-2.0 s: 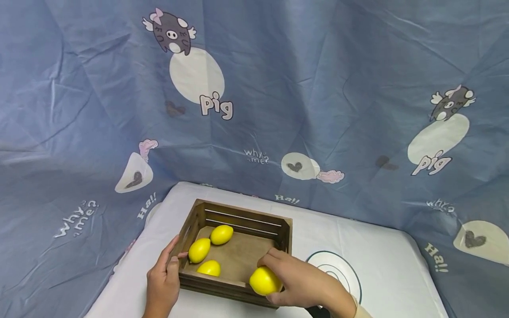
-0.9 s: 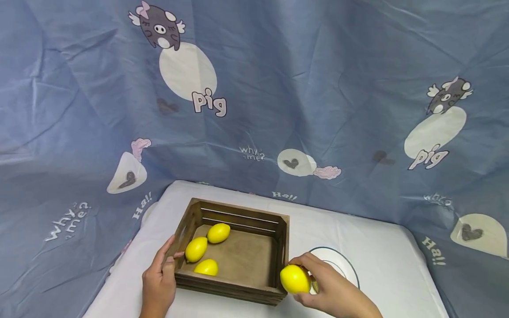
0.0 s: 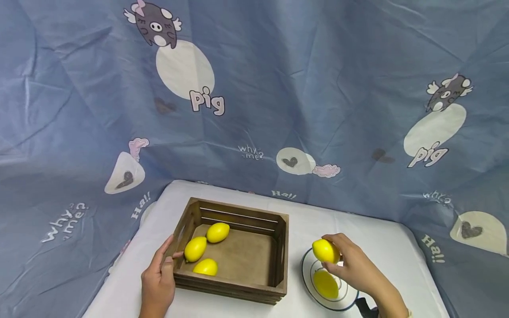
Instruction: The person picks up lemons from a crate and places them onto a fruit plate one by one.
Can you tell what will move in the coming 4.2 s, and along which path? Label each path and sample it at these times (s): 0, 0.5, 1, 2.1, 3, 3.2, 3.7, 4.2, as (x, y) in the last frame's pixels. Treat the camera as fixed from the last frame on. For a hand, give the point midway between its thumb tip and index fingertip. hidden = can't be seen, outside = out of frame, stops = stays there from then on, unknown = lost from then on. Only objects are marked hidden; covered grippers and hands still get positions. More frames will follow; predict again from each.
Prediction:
yellow lemon: (326, 252) (338, 251) (339, 258) (337, 268) stops
right hand: (315, 252) (330, 251) (330, 259) (327, 265) (326, 263) (327, 263) (329, 261) (325, 253)

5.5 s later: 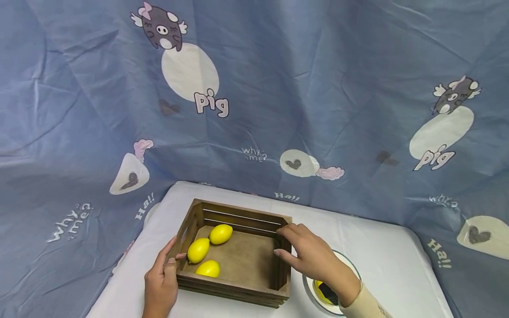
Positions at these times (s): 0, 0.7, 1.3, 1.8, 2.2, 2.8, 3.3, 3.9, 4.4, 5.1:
right hand: (271, 242) (245, 243) (237, 239) (227, 249) (215, 258) (214, 269) (208, 273) (208, 272) (211, 273) (207, 275)

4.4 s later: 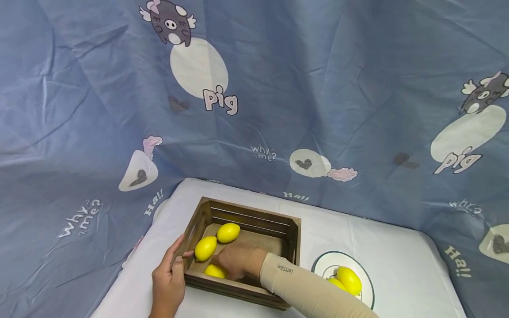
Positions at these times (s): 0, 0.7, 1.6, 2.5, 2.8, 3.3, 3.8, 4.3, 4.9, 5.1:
yellow lemon: (216, 271) (219, 273) (219, 260) (249, 248) (262, 242) (293, 240) (326, 240) (333, 252) (331, 259) (329, 261)
right hand: (218, 271) (214, 274) (215, 263) (241, 249) (253, 242) (283, 240) (315, 240) (321, 251) (321, 259) (320, 262)

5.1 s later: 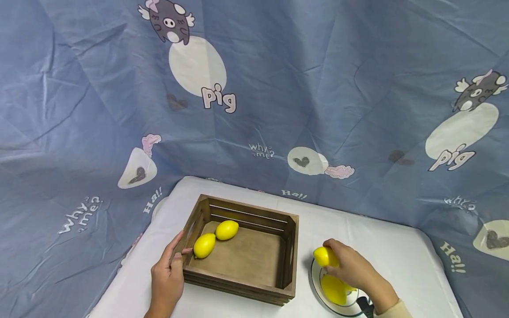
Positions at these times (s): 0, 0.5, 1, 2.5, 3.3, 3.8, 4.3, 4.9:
right hand: (317, 258) (317, 264) (316, 263) (315, 258) (312, 230) (280, 227) (259, 232) (240, 230)

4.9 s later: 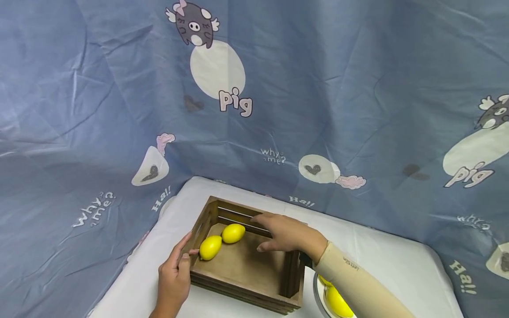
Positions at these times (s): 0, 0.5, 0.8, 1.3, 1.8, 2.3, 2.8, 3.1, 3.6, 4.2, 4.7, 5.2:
yellow lemon: (233, 233) (233, 233) (232, 233) (232, 242) (232, 252) (231, 254) (231, 253) (231, 252) (231, 249) (253, 245) (285, 244) (329, 273)
right hand: (249, 234) (235, 239) (233, 240) (228, 246) (226, 251) (226, 256) (225, 256) (226, 255) (226, 251) (247, 246) (278, 245) (320, 273)

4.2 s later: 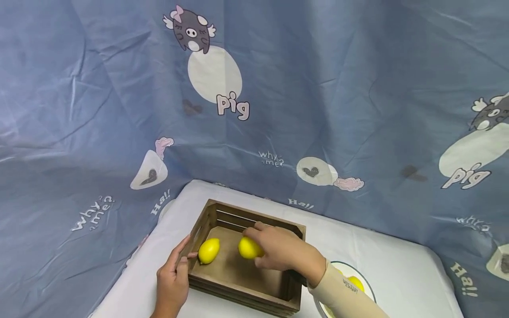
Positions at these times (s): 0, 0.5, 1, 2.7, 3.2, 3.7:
yellow lemon: (251, 247) (283, 246) (327, 275) (354, 310) (351, 304) (352, 305)
right hand: (245, 249) (276, 247) (318, 276) (342, 311) (342, 305) (342, 305)

